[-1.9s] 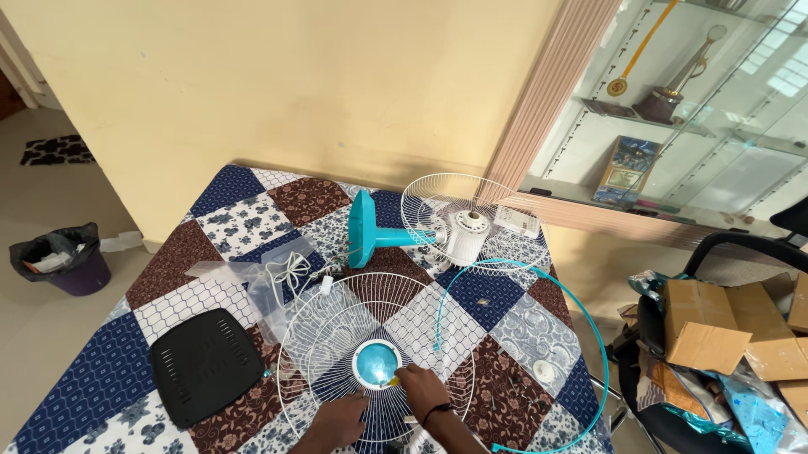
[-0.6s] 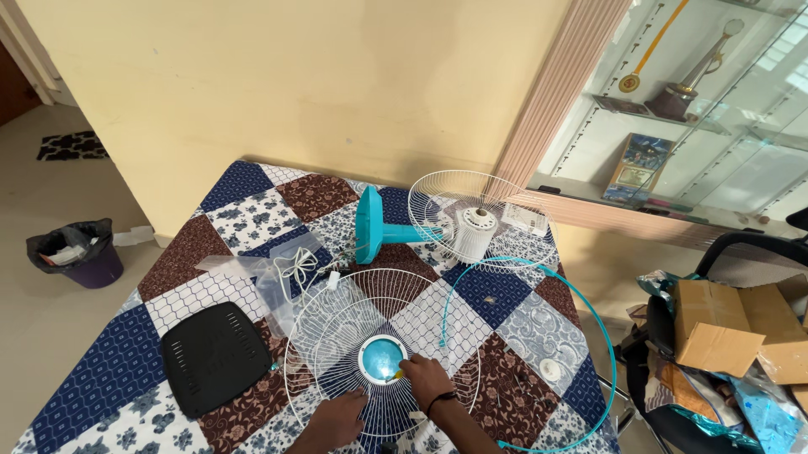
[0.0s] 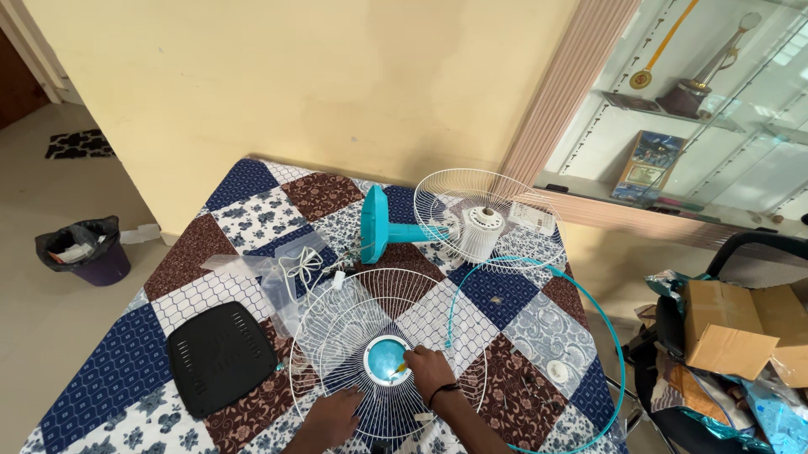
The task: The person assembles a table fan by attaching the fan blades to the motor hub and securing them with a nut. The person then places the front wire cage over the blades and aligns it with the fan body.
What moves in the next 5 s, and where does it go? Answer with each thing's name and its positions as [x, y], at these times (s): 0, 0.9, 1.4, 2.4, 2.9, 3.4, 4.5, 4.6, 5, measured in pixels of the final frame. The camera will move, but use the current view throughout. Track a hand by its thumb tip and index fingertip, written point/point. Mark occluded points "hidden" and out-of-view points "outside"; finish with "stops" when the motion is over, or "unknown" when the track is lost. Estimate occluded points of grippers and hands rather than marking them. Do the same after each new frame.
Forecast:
left hand: [354, 422]/[359, 396] [355, 421]/[358, 394] [355, 420]/[359, 394] [358, 418]/[362, 393] [368, 416]/[374, 391] [367, 413]/[372, 388] [362, 413]/[368, 389] [363, 412]/[370, 387] [368, 412]/[375, 386]
right hand: [418, 365]/[407, 360] [416, 369]/[408, 365] [417, 369]/[408, 365] [406, 372]/[403, 370] [386, 372]/[391, 373] [381, 367]/[392, 370] [400, 372]/[409, 374] stops

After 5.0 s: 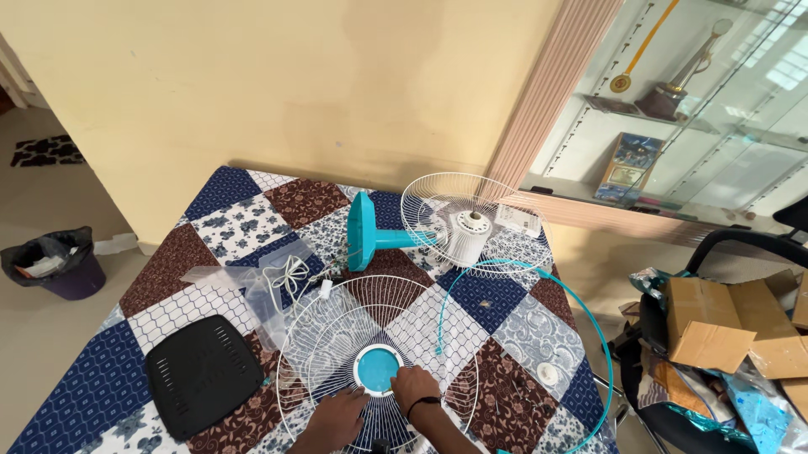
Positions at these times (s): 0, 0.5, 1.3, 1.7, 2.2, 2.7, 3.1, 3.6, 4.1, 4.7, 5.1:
small yellow-handled screwdriver: [393, 382] [394, 382] [402, 380] [400, 385] [398, 386] [397, 384] [397, 383] [396, 381] [429, 369] [453, 352] [461, 386]
left hand: [359, 422]/[366, 395] [360, 426]/[366, 398] [354, 440]/[360, 415] [354, 439]/[360, 415] [351, 438]/[360, 412] [353, 435]/[360, 414] [357, 432]/[363, 412] [362, 427]/[366, 410] [363, 404]/[367, 386] [399, 384]/[381, 353] [405, 368]/[383, 344]
right hand: [392, 378]/[405, 382] [398, 386]/[400, 379] [406, 382]/[405, 375] [405, 386]/[403, 379] [404, 387]/[401, 382] [396, 385]/[395, 382] [390, 382]/[401, 381] [396, 378]/[410, 380] [438, 369]/[437, 366] [456, 355]/[456, 346] [469, 385]/[468, 379]

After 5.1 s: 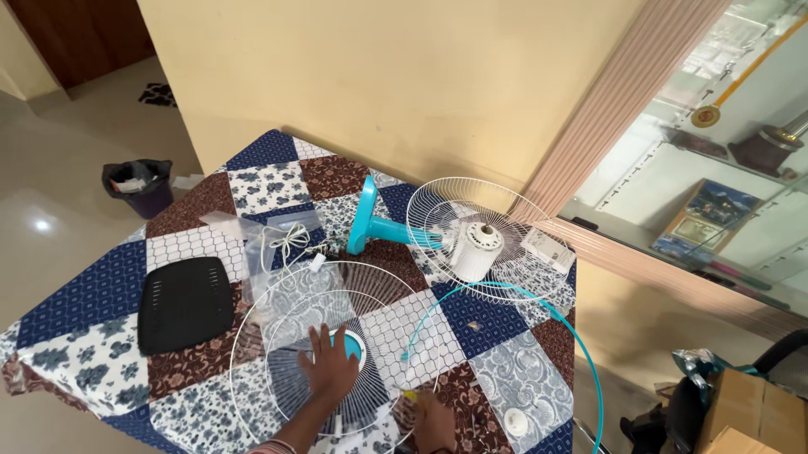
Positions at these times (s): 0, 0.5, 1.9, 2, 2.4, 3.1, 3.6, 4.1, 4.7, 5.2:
small yellow-handled screwdriver: [410, 396] [409, 372] [373, 357] [374, 358] [376, 355] [374, 353] [376, 353] [372, 353] [368, 349] [368, 345]
left hand: [353, 356]/[340, 326] [329, 366]/[335, 320] [321, 346]/[323, 301] [319, 352]/[323, 319] [306, 368]/[320, 347] [312, 376]/[321, 356] [309, 379]/[321, 357] [318, 373]/[330, 345] [363, 361]/[372, 344] [368, 357]/[370, 348]
right hand: [418, 398]/[421, 392] [417, 378]/[419, 375] [387, 359]/[378, 352] [386, 359]/[380, 352] [387, 357]/[381, 352] [382, 354]/[379, 348] [384, 354]/[382, 349] [385, 360]/[380, 353] [372, 338]/[383, 350] [379, 335]/[364, 310]

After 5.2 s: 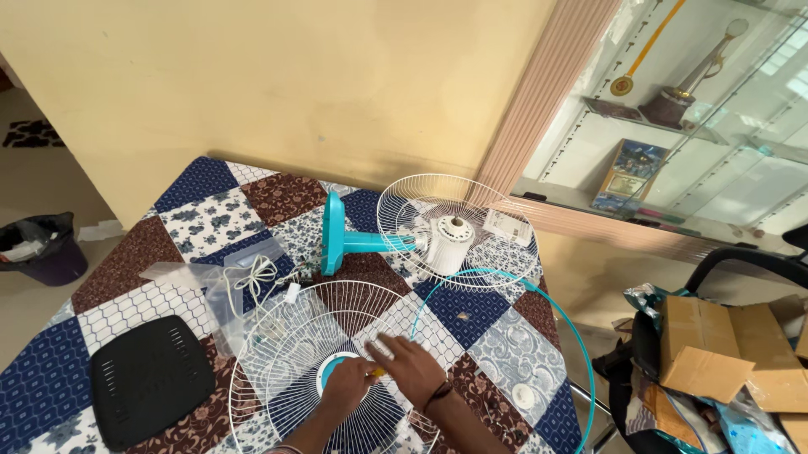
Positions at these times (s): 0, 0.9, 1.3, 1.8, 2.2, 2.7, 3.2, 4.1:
left hand: [377, 381]/[377, 371] [364, 376]/[364, 348] [383, 384]/[378, 376] [380, 380]/[372, 372] [370, 384]/[371, 371] [354, 376]/[358, 353] [354, 375]/[355, 349] [377, 379]/[375, 371]
right hand: [390, 358]/[369, 337] [394, 366]/[399, 367] [385, 379]/[391, 376] [397, 369]/[372, 353] [388, 381]/[380, 376] [384, 371]/[385, 368] [367, 362]/[377, 360] [388, 357]/[393, 362]

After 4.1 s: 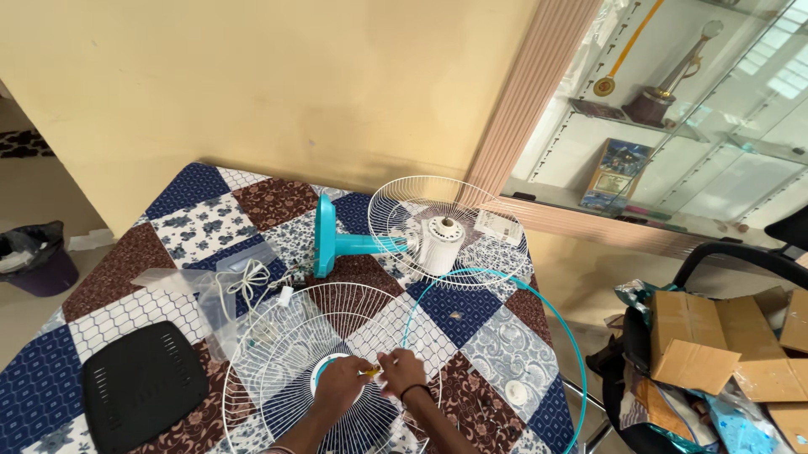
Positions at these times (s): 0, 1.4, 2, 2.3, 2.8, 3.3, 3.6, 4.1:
left hand: [370, 379]/[368, 371] [342, 379]/[341, 358] [363, 391]/[358, 370] [367, 385]/[362, 377] [365, 380]/[355, 378] [363, 389]/[356, 367] [347, 410]/[346, 395] [355, 393]/[352, 367]
right hand: [380, 356]/[386, 361] [378, 359]/[374, 357] [374, 371]/[374, 365] [365, 382]/[365, 375] [367, 380]/[355, 364] [374, 380]/[367, 372] [379, 376]/[376, 372] [369, 374]/[374, 373]

